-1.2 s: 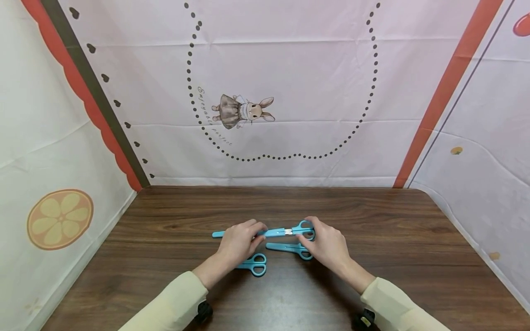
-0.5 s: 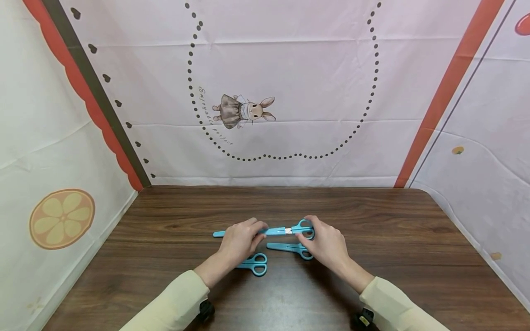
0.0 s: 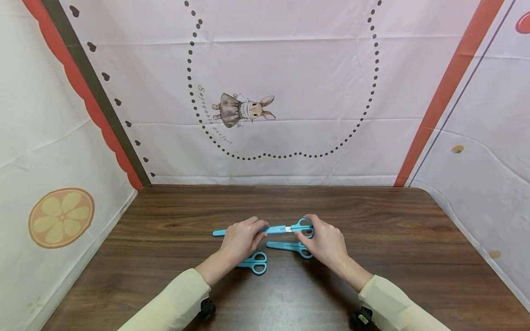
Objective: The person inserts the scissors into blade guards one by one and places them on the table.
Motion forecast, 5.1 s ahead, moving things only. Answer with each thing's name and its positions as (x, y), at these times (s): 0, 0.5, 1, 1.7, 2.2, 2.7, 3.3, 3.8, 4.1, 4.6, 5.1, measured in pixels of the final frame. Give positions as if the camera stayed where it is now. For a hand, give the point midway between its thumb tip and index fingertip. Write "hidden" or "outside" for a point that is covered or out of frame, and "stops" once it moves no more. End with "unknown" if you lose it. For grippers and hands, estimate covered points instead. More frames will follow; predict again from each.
light blue blade guard: (275, 230) (276, 228) (276, 227) (278, 228) (280, 228) (279, 230) (279, 233) (279, 231) (282, 228) (285, 225) (286, 224)
left hand: (265, 232) (266, 230) (267, 228) (269, 229) (271, 229) (269, 231) (269, 235) (270, 233) (271, 230) (274, 227) (276, 226)

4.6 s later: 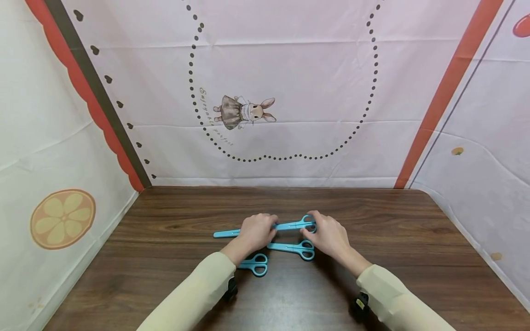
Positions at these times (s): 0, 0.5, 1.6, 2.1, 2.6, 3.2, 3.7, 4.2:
right hand: (302, 223) (305, 222) (308, 225) (311, 225) stops

